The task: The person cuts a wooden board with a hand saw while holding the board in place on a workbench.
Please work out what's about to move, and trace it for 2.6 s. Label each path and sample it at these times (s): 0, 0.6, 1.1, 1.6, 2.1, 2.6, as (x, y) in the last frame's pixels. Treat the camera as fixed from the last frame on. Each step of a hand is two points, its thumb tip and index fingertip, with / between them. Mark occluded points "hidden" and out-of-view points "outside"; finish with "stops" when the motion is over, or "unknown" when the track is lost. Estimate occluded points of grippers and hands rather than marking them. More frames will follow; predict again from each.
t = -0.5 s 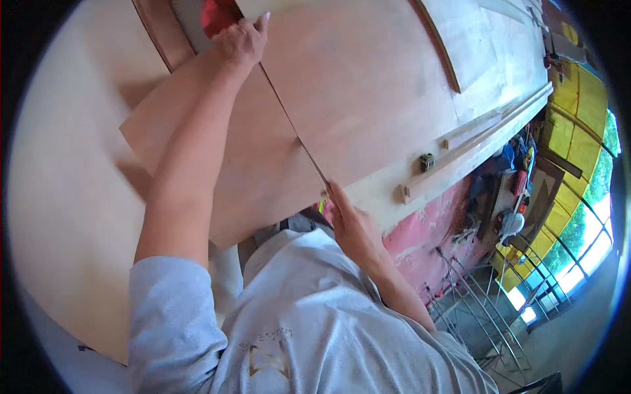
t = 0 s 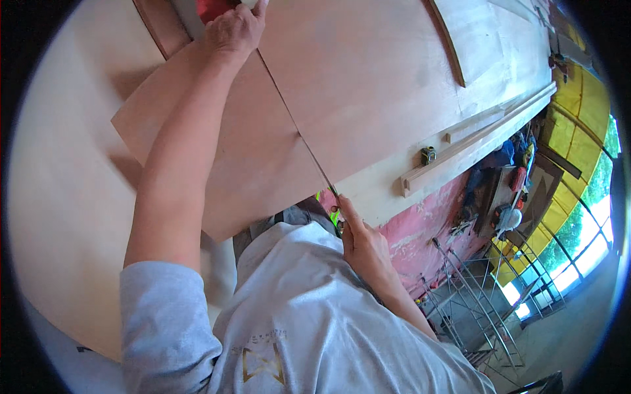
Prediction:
hand saw: (324, 176) (311, 133) (314, 157) (328, 177) (319, 156) (310, 138)
left hand: outside/(243, 16) (276, 1)/(255, 17) (267, 5)/(246, 21) outside/(255, 11) stops
right hand: (338, 216)/(339, 182) (321, 174)/(321, 141) (332, 193)/(330, 159) (342, 212)/(339, 179) (332, 191)/(329, 158) (323, 174)/(321, 139)

